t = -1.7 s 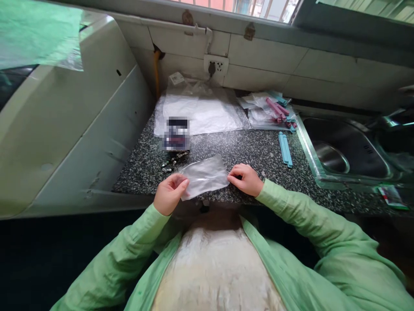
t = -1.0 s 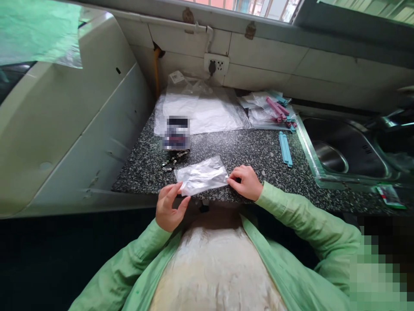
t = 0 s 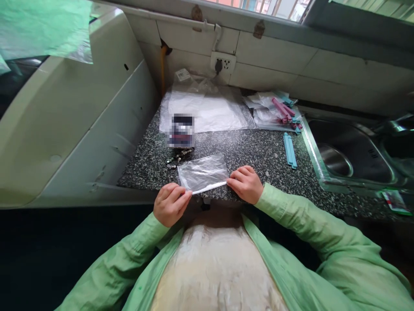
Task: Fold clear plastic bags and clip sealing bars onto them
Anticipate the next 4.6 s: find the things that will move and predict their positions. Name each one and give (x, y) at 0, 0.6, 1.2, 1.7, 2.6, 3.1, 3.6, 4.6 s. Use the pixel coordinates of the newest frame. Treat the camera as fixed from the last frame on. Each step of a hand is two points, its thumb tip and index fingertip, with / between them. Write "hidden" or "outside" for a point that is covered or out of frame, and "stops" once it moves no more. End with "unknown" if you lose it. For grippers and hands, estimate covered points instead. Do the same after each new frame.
small clear plastic bag: (203, 174) (202, 174) (228, 161) (248, 148) (249, 143) (250, 148) (249, 149) (245, 159)
left hand: (189, 196)/(193, 195) (186, 192)/(189, 191) (198, 158)/(199, 161) (227, 147)/(225, 149) (225, 151)/(224, 155) (232, 154)/(221, 162) (236, 160)/(224, 161) (238, 163)/(229, 167)
right hand: (228, 183)/(227, 183) (226, 182)/(226, 181) (253, 142)/(251, 147) (269, 125)/(268, 129) (267, 119)/(265, 124) (265, 121)/(262, 126) (262, 126)/(260, 131) (251, 136)/(251, 140)

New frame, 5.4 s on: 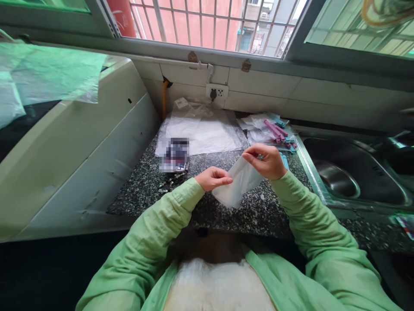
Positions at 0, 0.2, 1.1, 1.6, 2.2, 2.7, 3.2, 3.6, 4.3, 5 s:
small clear plastic bag: (237, 183) (235, 183) (228, 192) (226, 195) (225, 189) (226, 191) (223, 194) (221, 189) (220, 184) (216, 183)
left hand: (235, 181)/(225, 186) (233, 182)/(224, 186) (233, 185)/(224, 190) (232, 180)/(223, 186) (227, 174)/(220, 181) (225, 171)/(219, 177) (224, 167)/(220, 174) (220, 163)/(215, 170) (215, 159)/(211, 166) (215, 159)/(212, 165)
right hand: (243, 155)/(243, 158) (240, 159)/(241, 163) (234, 164)/(235, 168) (229, 167)/(231, 171) (230, 168)/(234, 171) (230, 169)/(233, 173) (227, 171)/(230, 174) (227, 171)/(231, 174) (230, 167)/(232, 171) (229, 169)/(231, 170)

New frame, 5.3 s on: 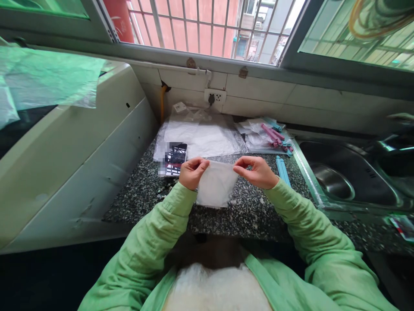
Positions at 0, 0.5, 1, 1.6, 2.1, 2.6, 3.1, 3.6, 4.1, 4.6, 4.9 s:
small clear plastic bag: (216, 184) (217, 184) (216, 178) (227, 192) (227, 196) (224, 187) (224, 185) (223, 180) (224, 180) (225, 182) (223, 177)
left hand: (210, 160)/(208, 166) (209, 161)/(207, 167) (205, 158)/(204, 163) (211, 166)/(216, 177) (225, 174)/(217, 181) (218, 169)/(212, 176) (219, 167)/(213, 175) (214, 164)/(211, 170) (215, 164)/(210, 171) (215, 165)/(211, 171) (212, 162)/(208, 169)
right hand: (233, 168)/(235, 171) (235, 164)/(236, 168) (231, 169)/(234, 171) (234, 175)/(237, 177) (227, 176)/(230, 178) (228, 178)/(232, 179) (229, 174)/(232, 176) (237, 175)/(239, 176) (239, 176)/(241, 178) (241, 177)/(242, 178) (242, 177)/(244, 177)

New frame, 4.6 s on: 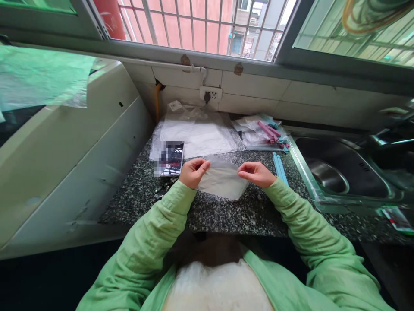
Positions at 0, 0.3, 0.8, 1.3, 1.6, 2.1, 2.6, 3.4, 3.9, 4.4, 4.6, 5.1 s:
small clear plastic bag: (222, 180) (220, 175) (221, 174) (220, 174) (221, 176) (223, 183) (225, 190) (228, 194) (228, 189) (227, 198) (225, 199) (220, 186)
left hand: (212, 163)/(207, 170) (209, 160)/(205, 168) (209, 160)/(205, 168) (209, 160)/(204, 168) (212, 161)/(207, 168) (215, 165)/(211, 171) (217, 169)/(211, 176) (220, 172)/(213, 179) (218, 169)/(213, 174) (221, 174)/(214, 179) (221, 173)/(213, 178) (217, 167)/(216, 170)
right hand: (237, 174)/(239, 175) (239, 174)/(241, 175) (240, 170)/(241, 171) (238, 179)/(241, 177) (241, 183)/(243, 180) (233, 181)/(236, 181) (235, 191)/(238, 189) (230, 183)/(233, 184) (234, 179)/(237, 180) (232, 175)/(235, 176) (233, 177)/(236, 178) (237, 174)/(239, 175)

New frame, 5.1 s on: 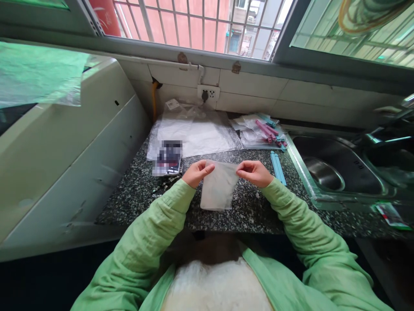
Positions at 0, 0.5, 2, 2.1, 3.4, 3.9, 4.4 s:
small clear plastic bag: (219, 185) (220, 184) (220, 189) (220, 190) (214, 195) stops
light blue sealing clip: (276, 168) (276, 168) (264, 148) (250, 151) (221, 171) stops
left hand: (216, 165)/(214, 168) (217, 168)/(215, 172) (221, 172)/(223, 171) (220, 171)/(222, 170) (208, 159)/(214, 168) stops
right hand: (235, 173)/(237, 174) (236, 172)/(238, 173) (269, 158)/(270, 158) (259, 160)/(260, 159) (228, 178)/(230, 176) stops

